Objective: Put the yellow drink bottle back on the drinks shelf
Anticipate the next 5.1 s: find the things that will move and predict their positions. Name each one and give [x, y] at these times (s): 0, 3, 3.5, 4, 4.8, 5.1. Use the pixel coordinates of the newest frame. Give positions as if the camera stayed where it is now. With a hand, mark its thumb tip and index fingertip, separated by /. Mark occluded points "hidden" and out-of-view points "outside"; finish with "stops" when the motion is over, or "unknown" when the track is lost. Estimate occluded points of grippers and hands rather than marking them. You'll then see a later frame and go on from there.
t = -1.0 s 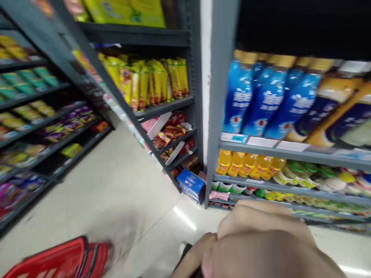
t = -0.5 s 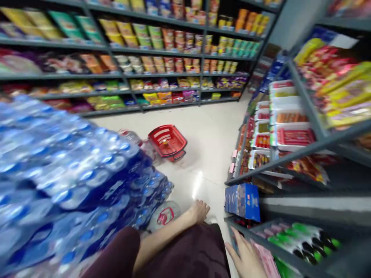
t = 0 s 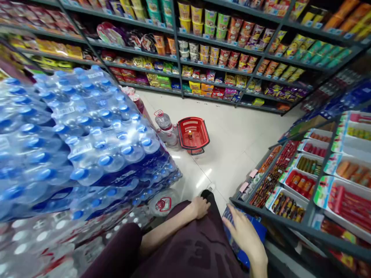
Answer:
yellow drink bottle with navy label and white cap: [190, 136] hidden hidden [265, 122] [291, 99] [299, 100]

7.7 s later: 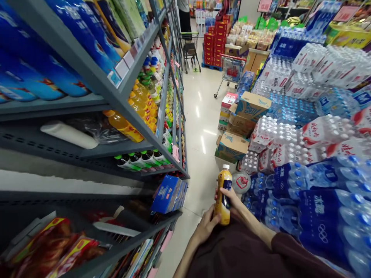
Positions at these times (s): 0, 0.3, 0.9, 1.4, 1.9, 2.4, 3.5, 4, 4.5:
yellow drink bottle with navy label and white cap: [224, 196] [226, 165] [235, 137] [224, 126] [208, 112] [206, 110] [211, 102] stops
left hand: [221, 213]/[224, 204] [231, 180]/[226, 172] [237, 146]/[241, 149] [226, 133]/[227, 136] [210, 122]/[210, 122] [203, 114]/[210, 122] [217, 108]/[213, 111] [218, 106]/[212, 106] [215, 108]/[209, 102]
right hand: [220, 189]/[218, 183] [222, 157]/[222, 159] [236, 130]/[226, 133] [224, 117]/[218, 120] [213, 99]/[203, 105] [211, 101]/[200, 103] [209, 92]/[205, 97] stops

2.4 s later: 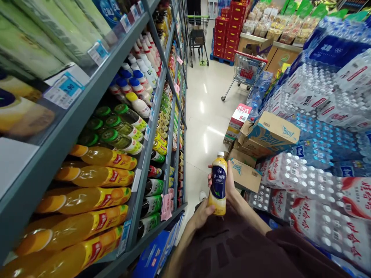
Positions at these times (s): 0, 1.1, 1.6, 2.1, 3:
yellow drink bottle with navy label and white cap: [219, 185] [226, 158] [231, 158] [228, 159] [223, 162]
left hand: [215, 206]/[224, 205] [236, 172]/[228, 169] [239, 171]/[227, 164] [233, 171]/[224, 163] [229, 179]/[217, 166]
right hand: [228, 161]/[210, 167] [224, 137]/[217, 149] [229, 137]/[219, 147] [228, 139]/[217, 148] [223, 143]/[215, 152]

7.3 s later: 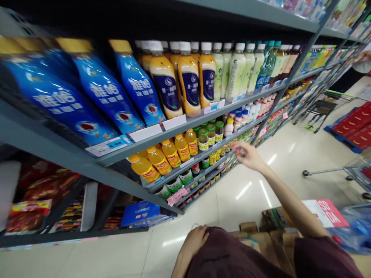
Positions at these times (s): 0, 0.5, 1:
left hand: [207, 233]/[208, 229] [235, 231]/[235, 228] [252, 209]/[250, 212]
right hand: [236, 155]/[231, 152] [275, 255]/[274, 249] [251, 216]/[249, 213]

